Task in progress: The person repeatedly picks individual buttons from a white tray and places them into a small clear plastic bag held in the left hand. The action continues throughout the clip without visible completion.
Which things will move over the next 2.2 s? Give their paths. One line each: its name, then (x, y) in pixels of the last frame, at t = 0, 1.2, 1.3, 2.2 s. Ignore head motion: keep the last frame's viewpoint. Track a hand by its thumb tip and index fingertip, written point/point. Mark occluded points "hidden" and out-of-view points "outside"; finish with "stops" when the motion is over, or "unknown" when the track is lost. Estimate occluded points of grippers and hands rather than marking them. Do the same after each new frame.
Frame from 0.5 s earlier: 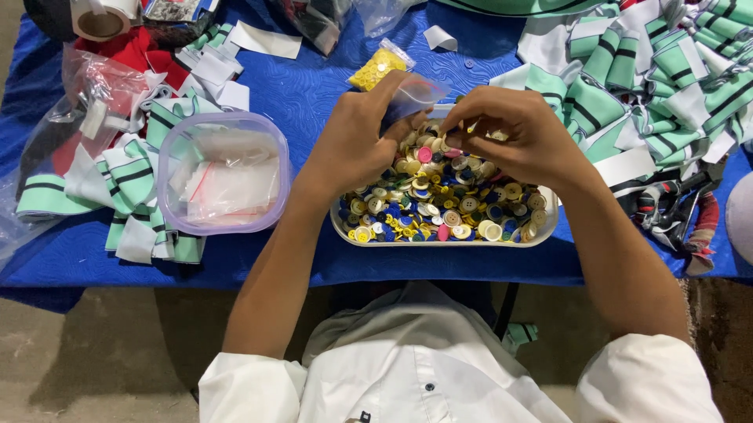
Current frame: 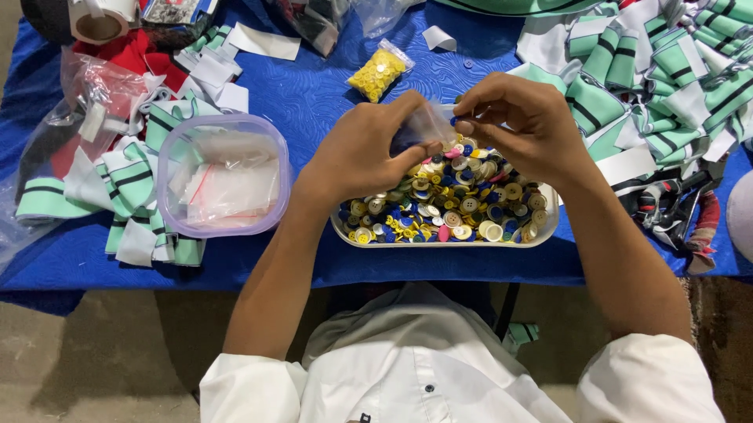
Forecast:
left hand: (437, 150)/(421, 127) (436, 159)/(441, 115) (437, 160)/(439, 126) (434, 155)/(425, 135)
right hand: (460, 128)/(459, 112) (453, 131)/(450, 119) (455, 129)/(452, 118) (451, 140)/(445, 123)

